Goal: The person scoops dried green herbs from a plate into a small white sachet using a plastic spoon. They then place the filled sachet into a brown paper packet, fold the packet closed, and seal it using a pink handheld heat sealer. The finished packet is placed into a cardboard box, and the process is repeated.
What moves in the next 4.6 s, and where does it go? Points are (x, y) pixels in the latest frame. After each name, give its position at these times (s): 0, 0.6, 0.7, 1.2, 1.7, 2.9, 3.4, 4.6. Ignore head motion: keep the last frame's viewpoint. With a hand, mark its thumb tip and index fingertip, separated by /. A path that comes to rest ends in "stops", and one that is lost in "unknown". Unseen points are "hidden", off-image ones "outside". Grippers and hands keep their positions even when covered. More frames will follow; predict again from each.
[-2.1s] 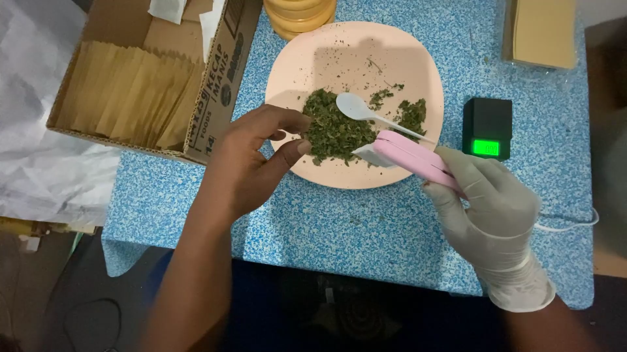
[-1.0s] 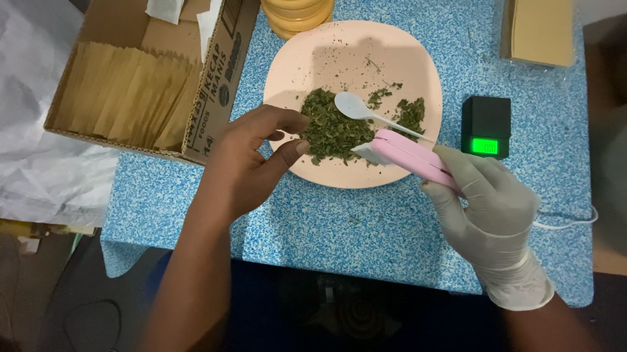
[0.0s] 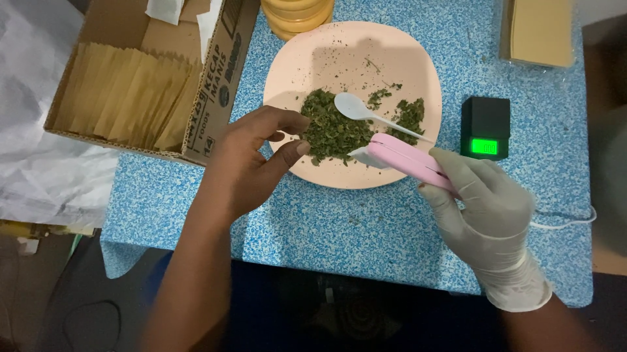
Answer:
pink handheld heat sealer: (426, 167) (426, 167) (425, 167) (411, 180) (566, 109) (556, 139) stops
small white sachet: (366, 157) (365, 157) (365, 157) (358, 179) (363, 160) (381, 172) (378, 175) (343, 183)
left hand: (303, 143)/(306, 123) (304, 144)/(307, 124) (305, 144)/(309, 125) (359, 174)/(366, 165) (359, 162)/(366, 149) (381, 177)/(386, 158) (373, 167)/(375, 166) (342, 167)/(342, 165)
right hand: (427, 180)/(433, 154) (426, 180)/(434, 153) (424, 180)/(432, 154) (409, 195)/(421, 163) (560, 119)/(573, 114) (406, 180)/(416, 144) (400, 180)/(410, 141) (528, 87)/(547, 71)

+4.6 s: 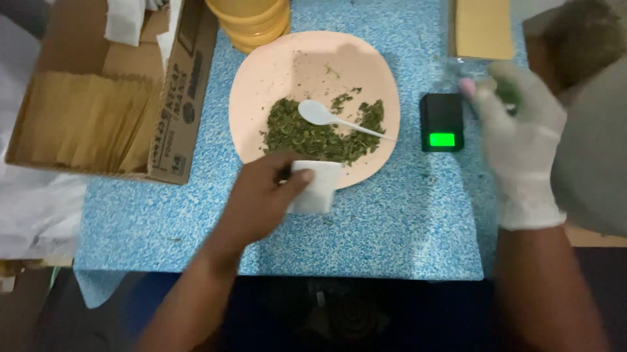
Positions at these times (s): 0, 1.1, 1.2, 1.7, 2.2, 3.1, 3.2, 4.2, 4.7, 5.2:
small white sachet: (313, 187) (285, 184) (283, 189) stops
brown paper packet: (483, 22) (483, 22) (509, 14) (308, 142) (252, 109) (287, 98) (292, 87) (284, 100) (296, 93) (290, 99)
left hand: (309, 171)/(310, 169) (274, 170)/(265, 142) (270, 160)/(258, 131) (267, 156)/(237, 89) (225, 118)/(197, 88) (228, 98)/(203, 67) (246, 105)/(214, 68) (281, 130)/(280, 115) (262, 123)/(265, 119) (264, 123)/(268, 119)
right hand: (469, 82)/(484, 66) (508, 38)/(540, 18) (536, 24)/outside (351, 128)/(356, 61) (298, 120)/(312, 68) (327, 109)/(335, 80) (335, 104)/(341, 83) (296, 132)/(292, 116) (295, 135)/(293, 118) (290, 142)/(291, 119)

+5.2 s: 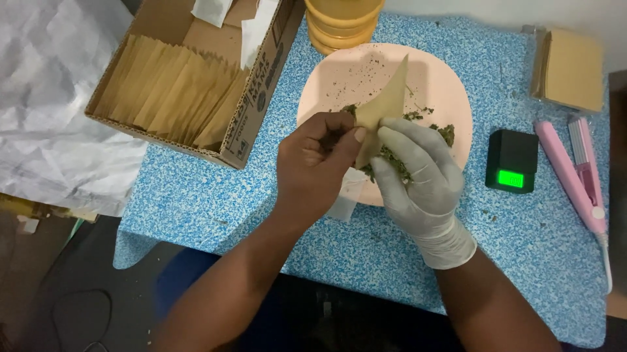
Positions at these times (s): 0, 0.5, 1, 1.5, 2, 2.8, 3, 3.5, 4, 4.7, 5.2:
brown paper packet: (384, 110) (374, 113) (369, 109) (365, 108) (363, 106) (362, 103) (364, 100) (366, 96) (379, 97) (381, 99) (382, 104)
left hand: (354, 129)/(356, 125) (375, 138)/(373, 126) (374, 141)/(373, 126) (376, 141)/(373, 127) (375, 141)/(374, 128) (381, 146)/(375, 128) (377, 140)/(372, 122) (380, 144)/(374, 120) (382, 147)/(378, 119) (372, 137)/(378, 124) (371, 135)/(380, 122)
right hand: (377, 153)/(386, 130) (382, 152)/(389, 128) (380, 153)/(387, 130) (382, 153)/(385, 131) (384, 151)/(387, 134) (388, 145)/(385, 135) (387, 144)/(386, 134) (387, 145)/(388, 136) (389, 142)/(388, 136) (386, 146)/(392, 131) (385, 145)/(391, 130)

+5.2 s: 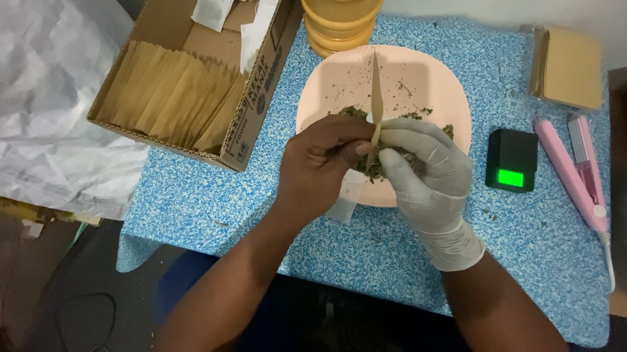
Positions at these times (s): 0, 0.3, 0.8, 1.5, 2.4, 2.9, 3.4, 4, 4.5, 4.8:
brown paper packet: (377, 106) (373, 114) (368, 113) (361, 104) (344, 102) (359, 126) (357, 146) (359, 140) (368, 139) (377, 135)
left hand: (366, 136)/(375, 123) (349, 132)/(348, 99) (362, 137)/(355, 109) (369, 144)/(362, 121) (373, 142)/(363, 126) (361, 132)/(360, 102) (356, 128)/(366, 119) (355, 127)/(366, 115) (359, 132)/(362, 124) (366, 130)/(376, 124)
right hand: (381, 146)/(386, 131) (377, 148)/(382, 132) (368, 151)/(381, 130) (367, 155)/(387, 129) (382, 147)/(389, 129) (398, 141)/(401, 134) (382, 148)/(379, 152) (373, 154)/(374, 136) stops

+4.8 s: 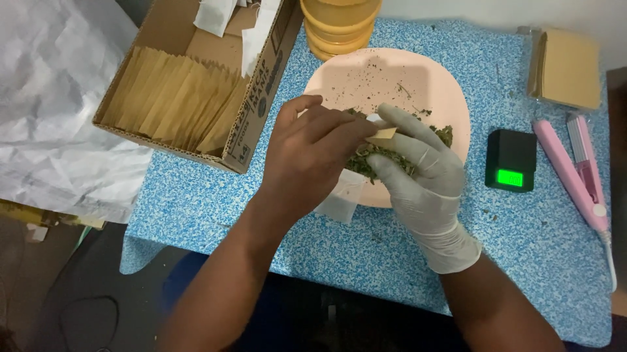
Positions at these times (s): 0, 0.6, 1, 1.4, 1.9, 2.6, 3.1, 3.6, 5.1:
brown paper packet: (377, 136) (366, 146) (369, 145) (363, 135) (358, 149) (352, 147) (353, 145) (367, 146) (365, 131)
left hand: (366, 131)/(376, 125) (338, 121)/(342, 127) (330, 128)/(354, 104) (296, 123)/(323, 83) (320, 163)/(352, 77) (356, 171)/(366, 103) (341, 170)/(368, 111) (355, 166)/(384, 106) (295, 120)/(343, 87)
right hand: (373, 155)/(376, 135) (374, 149)/(374, 153) (375, 145)/(376, 144) (387, 140)/(400, 165) (385, 139)/(397, 138) (371, 147)/(371, 157) (373, 156)/(372, 159) (401, 148)/(390, 170) (370, 143)/(358, 132)

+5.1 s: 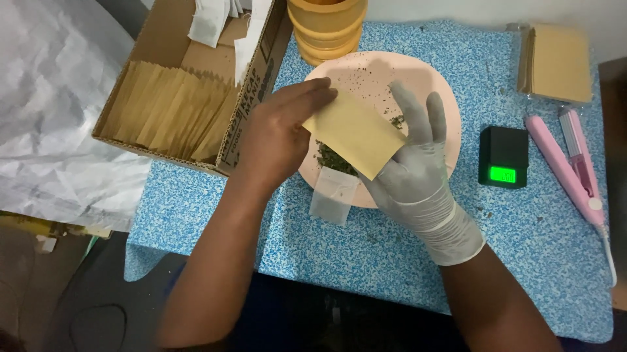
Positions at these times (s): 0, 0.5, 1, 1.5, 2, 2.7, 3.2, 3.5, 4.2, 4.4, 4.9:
brown paper packet: (354, 133) (343, 129) (334, 143) (338, 147) (349, 165) (329, 148) (331, 152) (327, 148) (316, 144) stops
left hand: (286, 125)/(330, 92) (309, 95)/(310, 79) (311, 95)/(314, 88) (309, 90)/(311, 75) (333, 185)/(370, 121) (318, 174)/(342, 114) (326, 174)/(350, 130) (317, 177)/(342, 123) (319, 163)/(327, 114) (321, 161)/(322, 111) (318, 162)/(321, 112)
right hand: (358, 144)/(346, 135) (360, 147)/(342, 141) (359, 162)/(333, 152) (356, 163)/(339, 159) (378, 159)/(379, 188) (365, 149)/(350, 166) (372, 159)/(348, 169) (390, 146)/(369, 141) (341, 179)/(339, 166) (336, 179)/(330, 160) (339, 174)/(319, 147)

